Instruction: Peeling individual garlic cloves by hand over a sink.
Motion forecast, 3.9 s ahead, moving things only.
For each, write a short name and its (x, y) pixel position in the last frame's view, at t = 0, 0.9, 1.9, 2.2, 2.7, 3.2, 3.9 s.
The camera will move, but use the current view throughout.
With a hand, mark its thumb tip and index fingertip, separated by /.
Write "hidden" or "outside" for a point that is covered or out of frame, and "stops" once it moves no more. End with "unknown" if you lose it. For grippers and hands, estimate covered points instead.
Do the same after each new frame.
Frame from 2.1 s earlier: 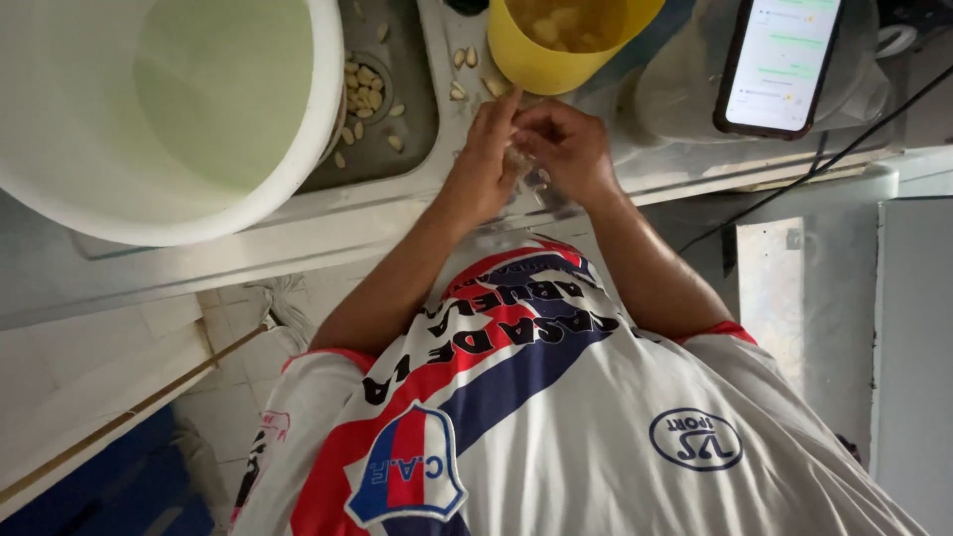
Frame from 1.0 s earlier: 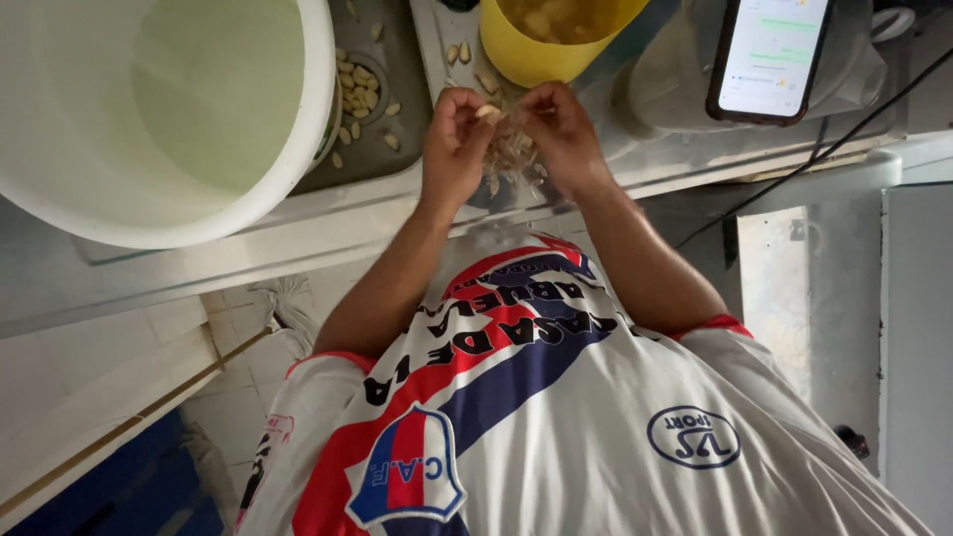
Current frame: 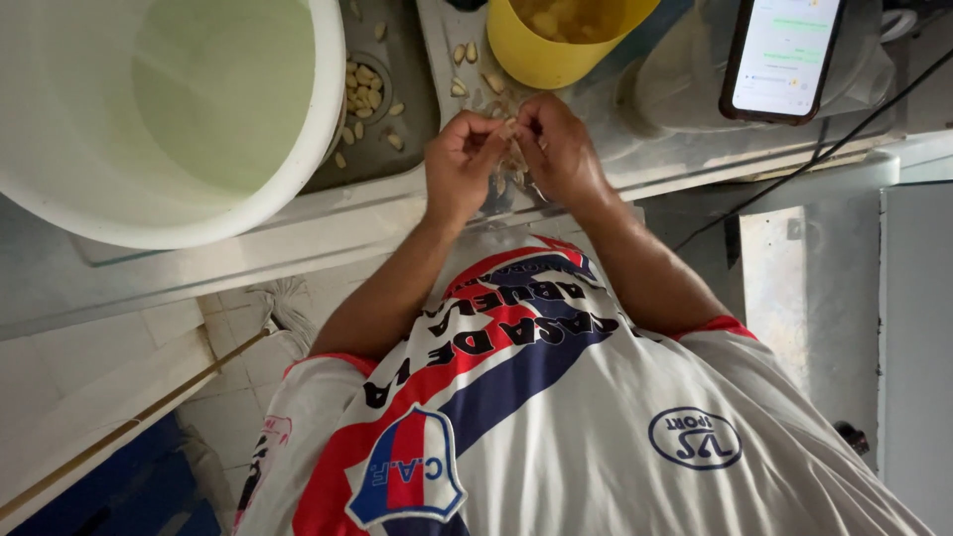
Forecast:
left hand: (510, 131)/(504, 131) (497, 122)/(500, 112) (501, 129)/(503, 111) (501, 134)/(499, 114) (480, 123)/(492, 110) (495, 136)/(500, 140) (488, 124)/(493, 112)
right hand: (520, 129)/(524, 129) (507, 120)/(515, 118) (512, 122)/(517, 109) (509, 134)/(519, 140) (529, 129)/(516, 133) (521, 135)/(523, 141) (522, 155)/(522, 160)

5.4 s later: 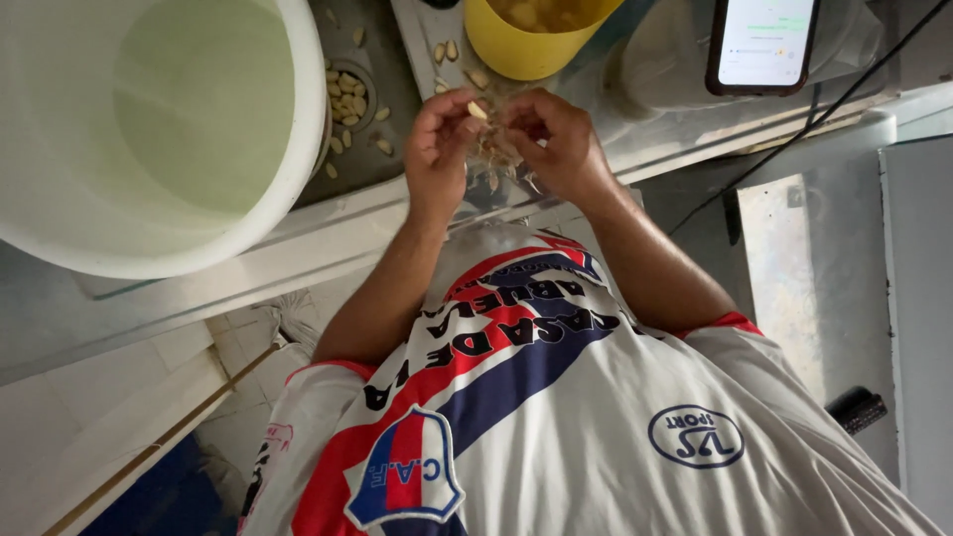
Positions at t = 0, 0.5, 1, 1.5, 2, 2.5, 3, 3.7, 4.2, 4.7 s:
garlic clove: (476, 110) (492, 121) (489, 121) (471, 132) (423, 87) (375, 41) stops
garlic clove: (478, 77) (478, 77) (478, 77) (478, 77) (481, 79) (502, 113) (498, 124) (488, 107) (499, 127) (483, 113)
left hand: (473, 120)/(467, 95) (488, 129)/(482, 115) (490, 129)/(483, 112) (471, 136)/(454, 106) (464, 98)/(479, 76) (500, 121)/(504, 109) (496, 133)/(496, 120) (491, 122)/(480, 96) (501, 134)/(501, 116) (486, 123)/(471, 107)
right hand: (510, 133)/(504, 115) (508, 120)/(515, 114) (500, 129)/(507, 123) (510, 126)/(509, 99) (515, 141)/(500, 125) (510, 120)/(509, 105) (504, 126)/(510, 127) (518, 109)/(508, 118) (512, 122)/(515, 127) (511, 140)/(513, 149)

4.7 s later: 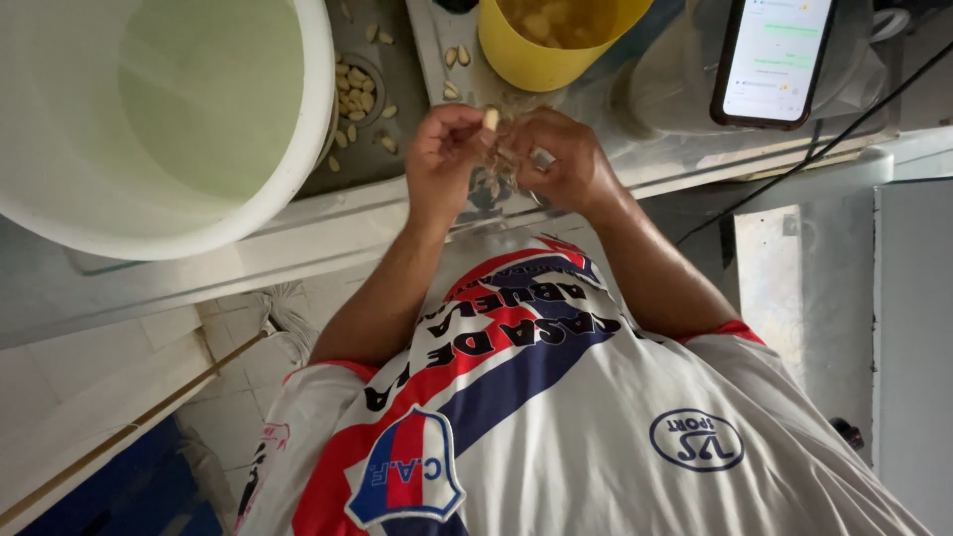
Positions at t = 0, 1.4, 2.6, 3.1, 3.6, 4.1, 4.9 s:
garlic clove: (490, 119) (499, 125) (494, 132) (503, 141) (501, 129) (507, 124) (454, 126)
left hand: (492, 129)/(478, 112) (495, 135)/(495, 120) (489, 138)/(493, 123) (497, 141)/(501, 134) (496, 133)/(499, 123) (511, 138)/(501, 127) (454, 134)/(443, 131)
right hand: (515, 149)/(517, 158) (522, 128)/(522, 124) (517, 141)/(521, 137) (509, 139)/(510, 136) (520, 134)/(521, 142) (516, 126)/(518, 121) (522, 130)/(508, 110)

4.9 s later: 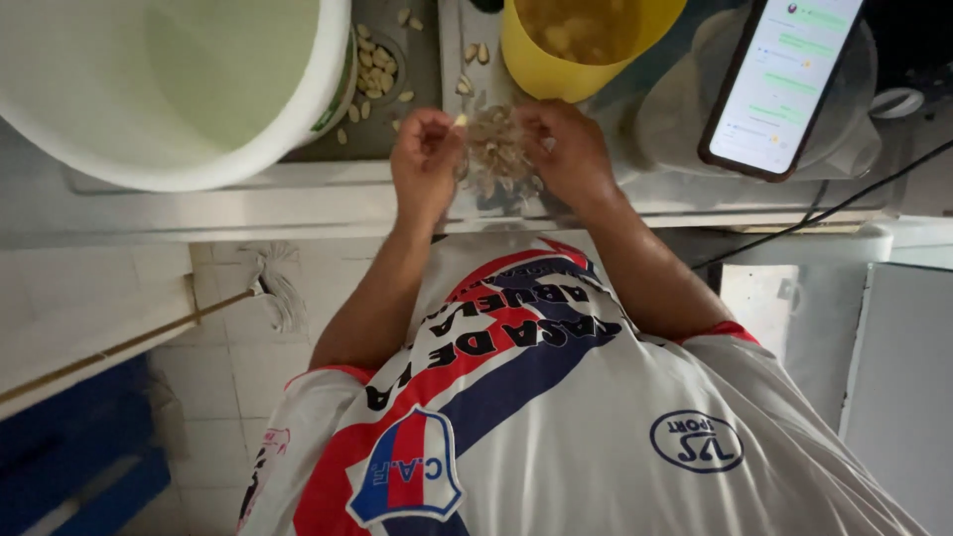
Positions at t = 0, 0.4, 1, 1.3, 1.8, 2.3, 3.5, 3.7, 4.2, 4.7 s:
garlic clove: (482, 54) (482, 54) (483, 86) (493, 125) (480, 154) (489, 131) (512, 125) (509, 125) (498, 134) (428, 102)
left hand: (459, 128)/(449, 123) (442, 105)/(445, 82) (487, 88)/(488, 81) (485, 128)/(491, 122) (471, 158)/(475, 143) (478, 138)/(490, 121) (515, 132)/(506, 111) (507, 131)/(502, 109) (492, 136)/(493, 122) (428, 108)/(428, 96)
right hand: (527, 138)/(517, 115) (529, 152)/(509, 134) (509, 133)/(512, 124) (488, 131)/(496, 122) (488, 152)/(488, 150) (502, 130)/(500, 137) (528, 134)/(532, 126) (518, 129)/(516, 110) (504, 139)/(507, 134) (511, 134)/(524, 114)

